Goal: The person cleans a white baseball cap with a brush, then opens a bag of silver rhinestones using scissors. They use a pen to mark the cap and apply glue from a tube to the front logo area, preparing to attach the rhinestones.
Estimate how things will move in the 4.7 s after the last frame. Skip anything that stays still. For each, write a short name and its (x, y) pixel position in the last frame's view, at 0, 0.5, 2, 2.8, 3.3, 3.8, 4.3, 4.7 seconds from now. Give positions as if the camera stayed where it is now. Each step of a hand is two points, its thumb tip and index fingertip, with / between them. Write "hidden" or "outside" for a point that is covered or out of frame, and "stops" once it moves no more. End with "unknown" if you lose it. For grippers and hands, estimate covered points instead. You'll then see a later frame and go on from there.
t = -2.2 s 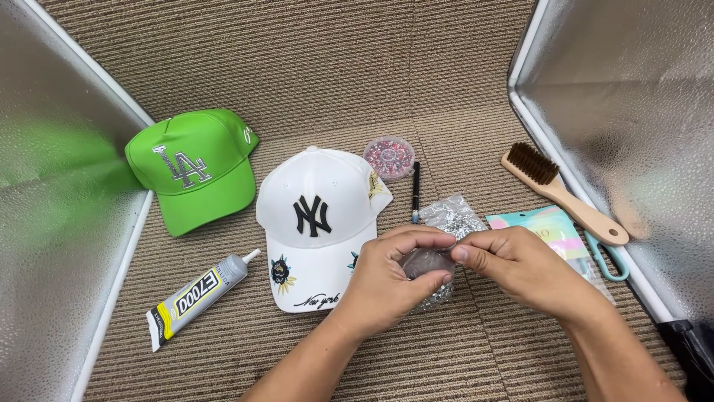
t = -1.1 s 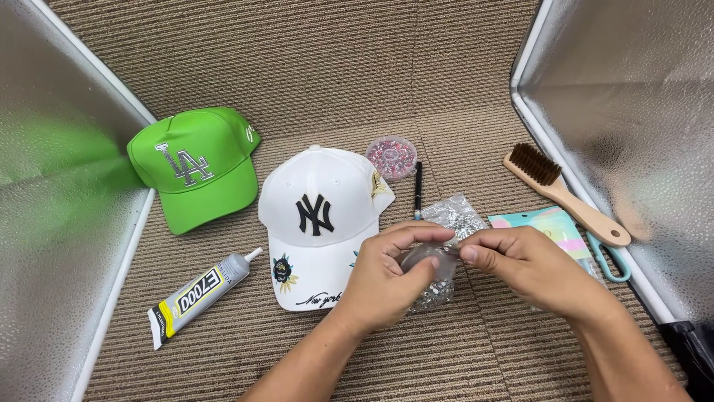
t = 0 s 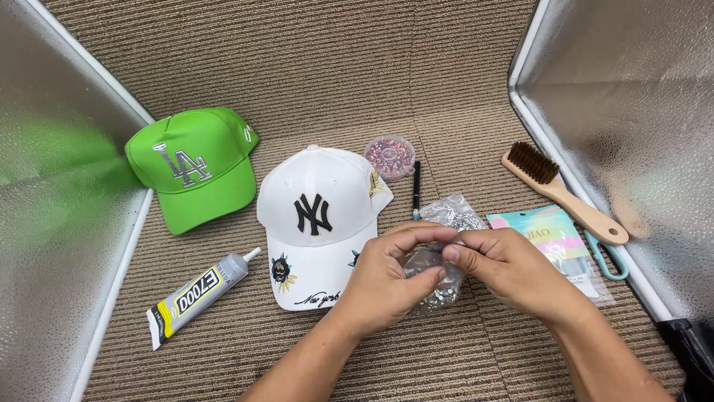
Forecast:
small clear bag of silver rhinestones: (433, 276) (433, 275) (443, 268) (436, 259) (431, 258) (422, 241) (434, 261) (434, 259)
left hand: (440, 271)/(456, 236) (441, 270)/(448, 218) (448, 269)/(472, 230) (435, 251)/(422, 199) (431, 247)/(441, 219) (432, 250)/(425, 251) (443, 250)/(446, 239) (439, 250)/(431, 234)
right hand: (445, 253)/(437, 273) (470, 241)/(469, 270) (468, 235)/(465, 218) (442, 271)/(438, 247) (443, 255)/(437, 243) (439, 254)/(443, 248) (441, 249)/(446, 243) (441, 249)/(442, 252)

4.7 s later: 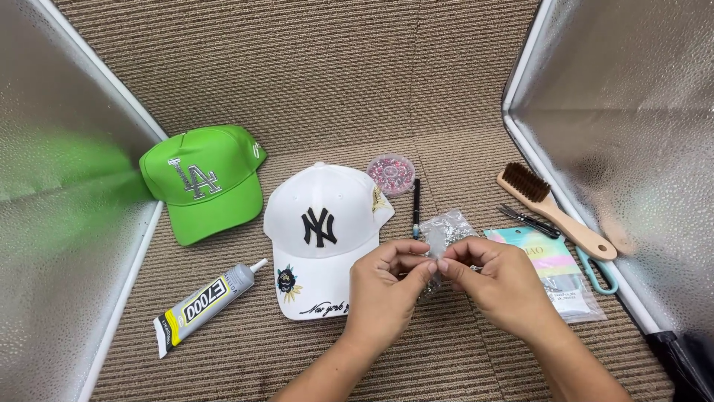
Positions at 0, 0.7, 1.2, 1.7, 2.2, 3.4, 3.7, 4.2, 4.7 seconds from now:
small clear bag of silver rhinestones: (432, 274) (440, 252) (439, 262) (430, 259) (435, 256) stops
left hand: (436, 265)/(429, 249) (440, 275)/(444, 236) (407, 273)/(414, 267) (427, 296)/(422, 288) (433, 274)/(433, 280) (431, 271)/(431, 274) (434, 283)/(431, 280) (434, 289)/(429, 293) (414, 298)/(433, 284)
right hand: (438, 265)/(440, 267) (441, 261)/(437, 258) (460, 284)/(452, 265) (444, 291)/(444, 285) (455, 285)/(467, 242) (451, 282)/(454, 247) (473, 280)/(458, 274) (451, 291)/(447, 289) (453, 298)/(448, 291)

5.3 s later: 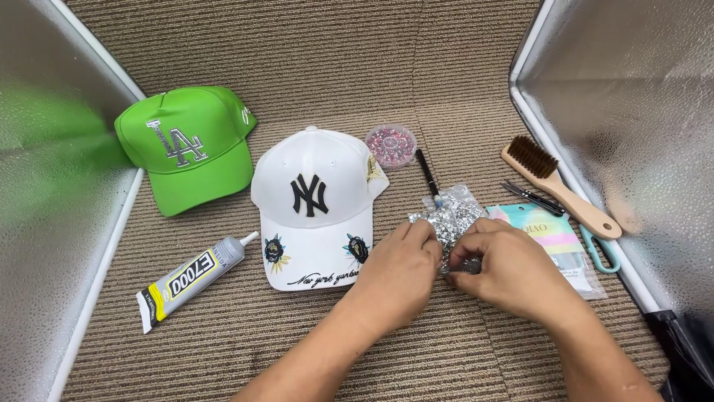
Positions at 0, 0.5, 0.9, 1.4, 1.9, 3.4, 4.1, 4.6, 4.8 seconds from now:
small clear bag of silver rhinestones: (440, 233) (450, 237) (442, 235) (453, 240) (443, 239) (461, 249) (463, 254) (461, 254) (468, 260)
black pen with blue tip: (427, 176) (427, 176) (429, 172) (474, 161) (471, 307) (494, 287) (544, 295) (526, 298) (527, 294)
left hand: (436, 260)/(431, 259) (439, 259)/(437, 253) (438, 259)/(441, 257) (443, 260)/(440, 262) (442, 261)/(439, 262) (456, 271)/(452, 278) (458, 278)/(456, 282) (461, 277)/(457, 279) (454, 273)/(461, 267)
right hand: (455, 278)/(458, 270) (492, 219)/(479, 211) (436, 197)/(429, 193) (480, 174)/(481, 157) (489, 289)/(465, 279) (473, 288)/(484, 275) (541, 289)/(509, 273) (503, 281)/(493, 277) (508, 279)/(498, 281)

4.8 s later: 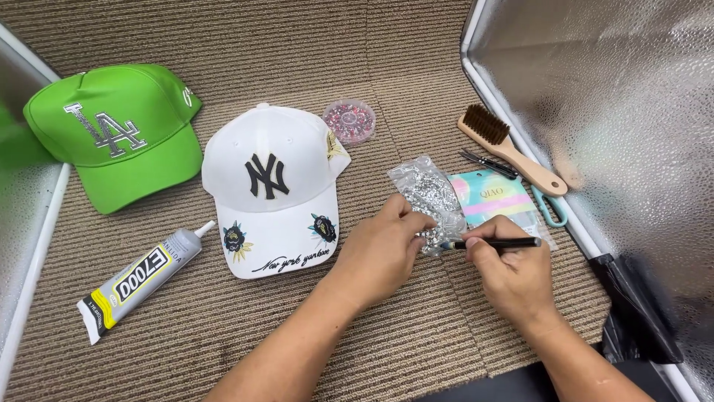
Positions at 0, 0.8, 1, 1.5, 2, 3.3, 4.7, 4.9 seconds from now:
small clear bag of silver rhinestones: (434, 226) (428, 223) (432, 224) (428, 230) (423, 219) (423, 226) (431, 245) (432, 245)
black pen with blue tip: (492, 243) (501, 226) (554, 208) (589, 198) (573, 216) stops
pastel QIAO rhinestone packet: (499, 207) (499, 207) (499, 207) (499, 207) (510, 215) (454, 287) (453, 294) (453, 294)
left hand: (422, 239)/(428, 233) (410, 228)/(421, 202) (416, 226)/(424, 201) (430, 232)/(421, 213) (419, 216)/(416, 218) (426, 224)/(426, 227) (440, 265)/(439, 246) (436, 265)/(436, 246)
right hand: (472, 239)/(462, 242) (479, 233)/(469, 238) (525, 215)/(516, 237) (544, 216)/(568, 191) (507, 240)/(522, 206) (461, 290)/(444, 263) (447, 255)/(448, 236) (446, 259)/(447, 236)

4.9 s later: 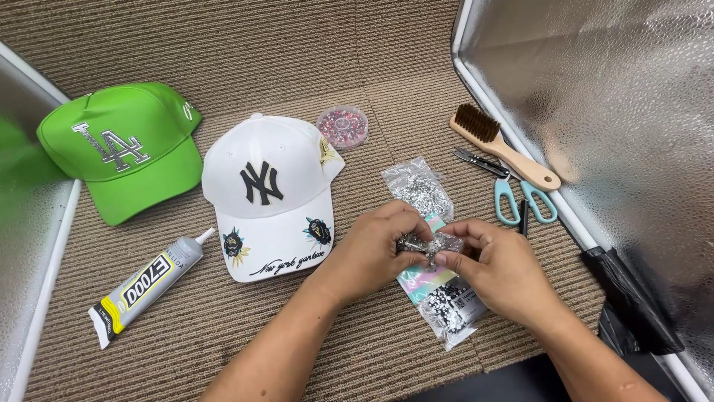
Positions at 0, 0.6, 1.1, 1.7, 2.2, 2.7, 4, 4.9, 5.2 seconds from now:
small clear bag of silver rhinestones: (425, 245) (421, 234) (424, 232) (430, 225) stops
black pen with blue tip: (523, 218) (523, 218) (523, 218) (515, 241) (520, 211) (494, 232) (480, 233) stops
left hand: (427, 264)/(426, 246) (426, 246)/(424, 219) (417, 229)/(415, 219) (409, 221)/(403, 216) (409, 260)/(421, 221) (407, 261)/(406, 261) (412, 280)/(427, 263) (419, 274)/(409, 274) (412, 262)/(406, 264)
right hand: (439, 258)/(440, 236) (442, 246)/(439, 221) (441, 238)/(439, 222) (510, 238)/(524, 221) (517, 202)/(515, 221) (478, 245)/(470, 235) (467, 255)/(469, 253) (464, 253)/(463, 249) (463, 254)/(463, 248)

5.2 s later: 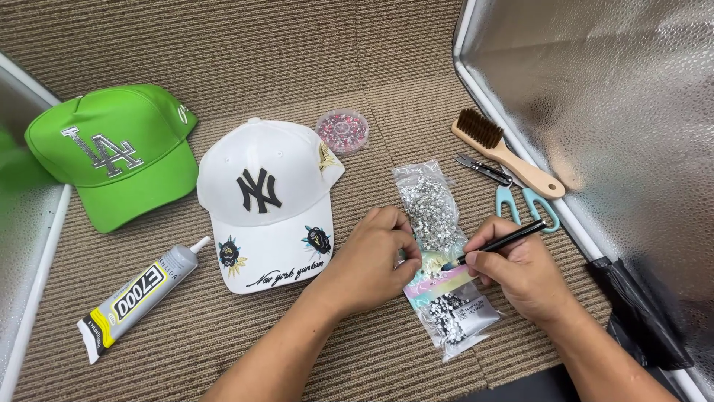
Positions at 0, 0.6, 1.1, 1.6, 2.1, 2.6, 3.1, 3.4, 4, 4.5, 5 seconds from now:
black pen with blue tip: (494, 246) (493, 244) (494, 243) (492, 246) (500, 239) (496, 241) (490, 244) (486, 251) (480, 254) (478, 255) (487, 238)
left hand: (414, 269)/(408, 271) (420, 276)/(413, 275) (426, 292)/(422, 281) (429, 287)/(416, 283) (421, 280)/(411, 279) (415, 276)/(423, 278) (419, 276)/(410, 270) (423, 267)/(409, 265) (412, 276)/(407, 270) stops
right hand: (466, 261)/(467, 255) (462, 257)/(463, 252) (466, 257)/(468, 252) (464, 257)/(467, 256) (475, 249)/(473, 244) (469, 255)/(473, 253) (462, 253)/(463, 249) (456, 262)/(458, 259) (453, 264)/(451, 265) (450, 263)/(448, 264) (458, 248)/(464, 252)

